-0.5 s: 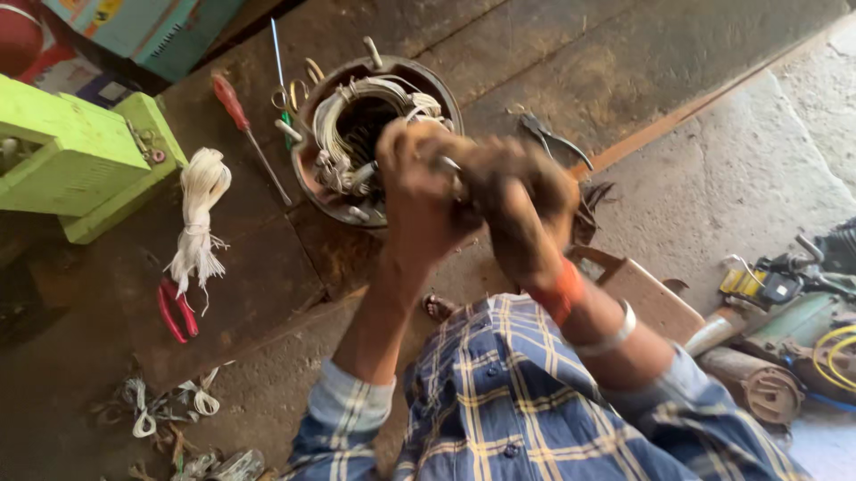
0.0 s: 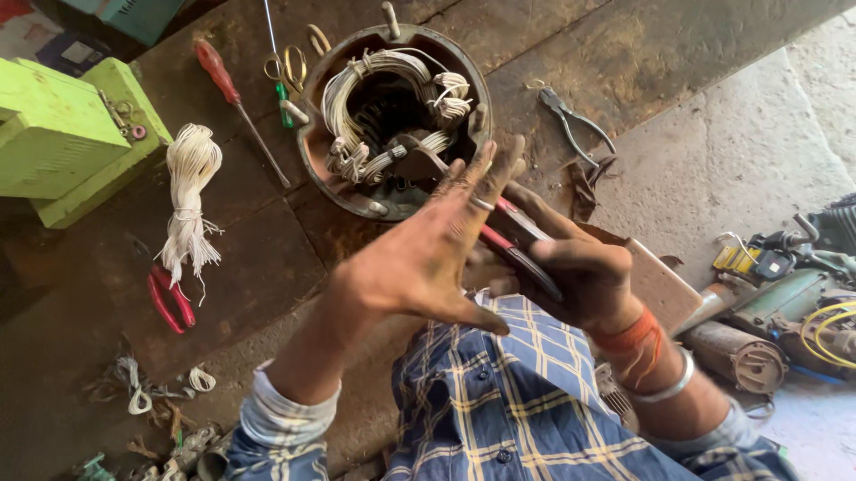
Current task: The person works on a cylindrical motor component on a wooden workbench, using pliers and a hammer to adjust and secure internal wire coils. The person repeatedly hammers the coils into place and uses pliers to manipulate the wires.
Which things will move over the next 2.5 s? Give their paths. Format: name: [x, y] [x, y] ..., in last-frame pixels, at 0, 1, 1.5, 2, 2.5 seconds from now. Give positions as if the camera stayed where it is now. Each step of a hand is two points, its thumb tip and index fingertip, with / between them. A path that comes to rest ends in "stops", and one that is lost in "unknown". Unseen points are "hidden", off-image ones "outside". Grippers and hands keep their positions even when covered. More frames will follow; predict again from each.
red-handled cable cutter: [492, 220] [542, 211] [610, 75] [578, 74] [578, 74]
dark-handled pliers: [572, 124] [572, 124] [572, 124] [541, 139] [567, 175]
left hand: [500, 332]/[507, 148] [392, 180]/[405, 122] [380, 179]/[354, 177] [374, 196]/[367, 184] [377, 208]/[386, 214]
right hand: [551, 261]/[495, 195] [554, 242]/[554, 233] [626, 152]/[627, 129] [556, 174]/[554, 157] [574, 200]/[562, 188]

